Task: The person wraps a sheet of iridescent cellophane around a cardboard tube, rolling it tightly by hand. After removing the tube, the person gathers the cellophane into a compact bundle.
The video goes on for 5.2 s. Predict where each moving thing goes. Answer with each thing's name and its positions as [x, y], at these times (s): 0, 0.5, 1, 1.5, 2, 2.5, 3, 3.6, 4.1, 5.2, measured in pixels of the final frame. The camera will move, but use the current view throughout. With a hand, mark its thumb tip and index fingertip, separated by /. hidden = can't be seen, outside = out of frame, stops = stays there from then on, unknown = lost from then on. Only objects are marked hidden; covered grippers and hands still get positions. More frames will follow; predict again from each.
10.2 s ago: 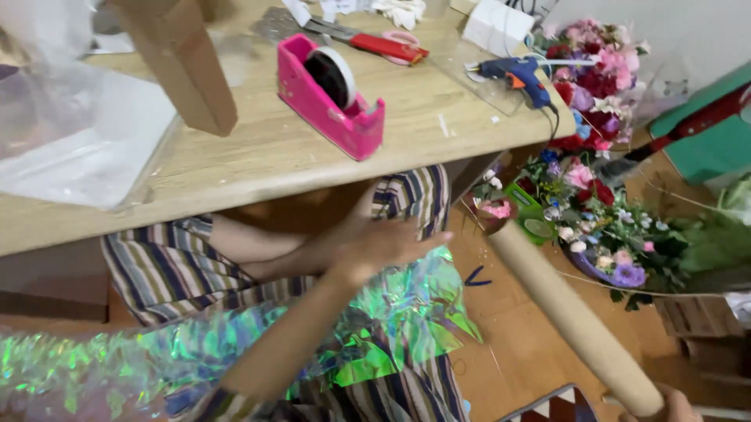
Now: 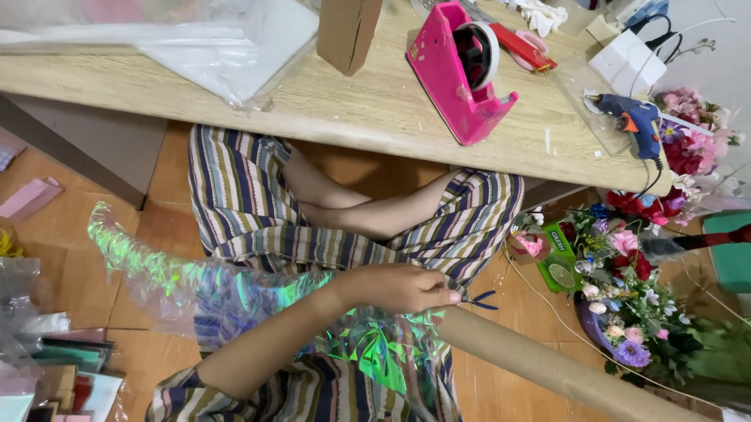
iridescent cellophane sheet: [264, 302] [261, 300] [267, 293] [261, 287] [255, 282] [247, 284] [228, 276] [224, 291] [239, 283] [257, 267]
long cardboard tube: hidden hidden [566, 333] [540, 302] [477, 303] [394, 284] [341, 267] [368, 274] [382, 272] [384, 261]
left hand: [455, 294]/[437, 303] [440, 334]/[427, 305] [468, 324]/[439, 326] [485, 317]/[464, 288] [405, 331]/[412, 272] [418, 314]/[407, 277] [424, 286]/[412, 255] [430, 288]/[430, 254] [398, 294]/[384, 266] [423, 281]/[417, 228]

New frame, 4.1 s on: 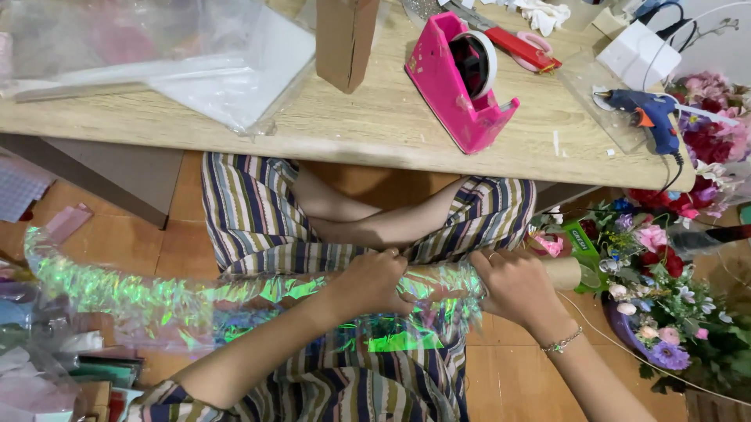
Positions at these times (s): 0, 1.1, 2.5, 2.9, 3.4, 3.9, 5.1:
iridescent cellophane sheet: [252, 302] [269, 285] [271, 293] [291, 273] [291, 272] [284, 286] [306, 255]
long cardboard tube: [393, 285] [395, 274] [395, 278] [415, 267] [415, 265] [408, 276] [452, 256]
left hand: [410, 307]/[395, 279] [435, 292]/[426, 239] [420, 294]/[423, 253] [398, 292]/[441, 239] [411, 286]/[395, 255] [432, 302]/[426, 262] [399, 284]/[408, 224]
right hand: [495, 289]/[479, 263] [484, 275]/[476, 261] [476, 268]/[468, 261] [498, 261]/[491, 254] [496, 269]/[494, 257] [480, 273]/[470, 264] [524, 256]/[514, 243]

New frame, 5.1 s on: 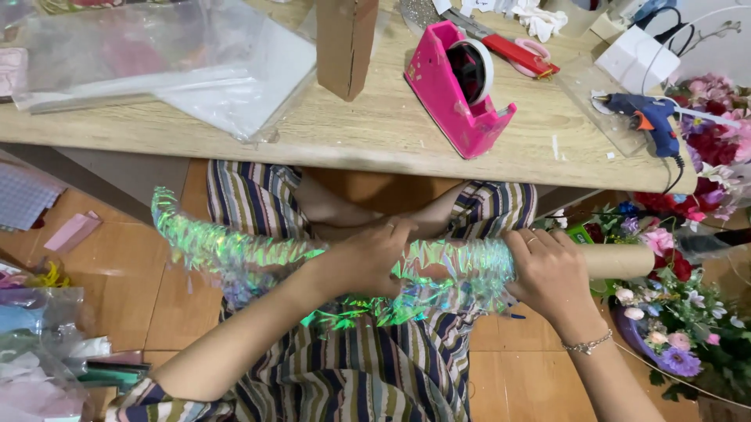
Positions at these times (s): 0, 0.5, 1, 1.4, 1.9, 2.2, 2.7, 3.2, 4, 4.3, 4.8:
iridescent cellophane sheet: [307, 260] [312, 261] [312, 268] [309, 289] [269, 292] [309, 260] [318, 258] [321, 264] [333, 296] [315, 256] [321, 255]
long cardboard tube: [452, 260] [453, 262] [432, 269] [422, 279] [428, 276] [444, 260] [456, 260] [447, 267] [442, 279] [465, 260] [466, 260]
left hand: [400, 288]/[408, 229] [395, 279]/[391, 251] [417, 294]/[416, 260] [431, 304]/[426, 271] [420, 288]/[419, 250] [443, 283]/[405, 242] [410, 307]/[408, 215] [413, 291]/[405, 259] [414, 303]/[414, 272] [433, 279]/[410, 225] [411, 282]/[395, 255]
right hand: [524, 260]/[513, 247] [524, 261]/[516, 253] [503, 271]/[493, 263] [485, 270]/[478, 269] [495, 260]/[488, 265] [518, 262]/[514, 256] [528, 254]/[520, 256] [515, 266]/[511, 261] [515, 266]/[504, 268] [511, 255]/[524, 253] [533, 251]/[533, 250]

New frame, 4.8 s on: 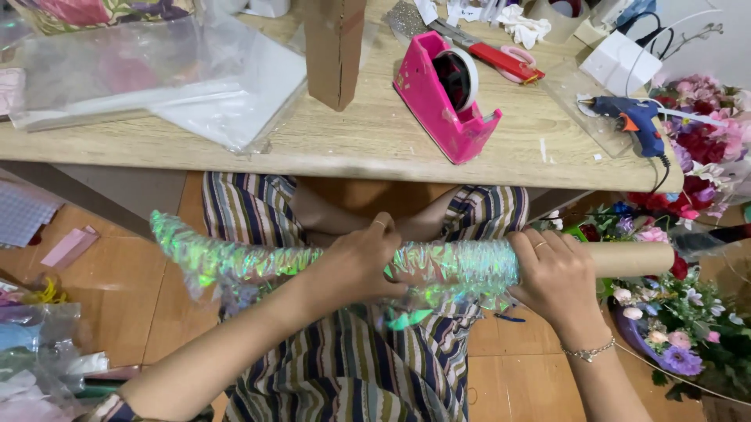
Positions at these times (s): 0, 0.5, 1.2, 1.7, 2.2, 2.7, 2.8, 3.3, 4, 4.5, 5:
iridescent cellophane sheet: [315, 263] [311, 265] [334, 280] [345, 327] [311, 287] [320, 278] [323, 279] [322, 284] [307, 284] [323, 292] [335, 338]
long cardboard tube: [458, 263] [455, 265] [440, 277] [435, 288] [445, 284] [446, 276] [446, 277] [440, 279] [444, 279] [431, 283] [434, 296]
left hand: [403, 286]/[388, 260] [391, 294]/[376, 264] [423, 301]/[420, 274] [454, 313]/[417, 284] [430, 325]/[389, 270] [424, 292]/[425, 256] [421, 293]/[424, 260] [425, 291]/[418, 264] [397, 320]/[385, 268] [414, 309]/[414, 278] [408, 340]/[426, 271]
right hand: [522, 252]/[522, 251] [522, 255]/[520, 253] [506, 270]/[499, 265] [504, 270]/[495, 270] [522, 279]/[516, 270] [519, 277]/[509, 262] [512, 278]/[506, 265] [507, 279]/[504, 264] [517, 278]/[510, 266] [503, 274]/[493, 274] [497, 276]/[488, 276]

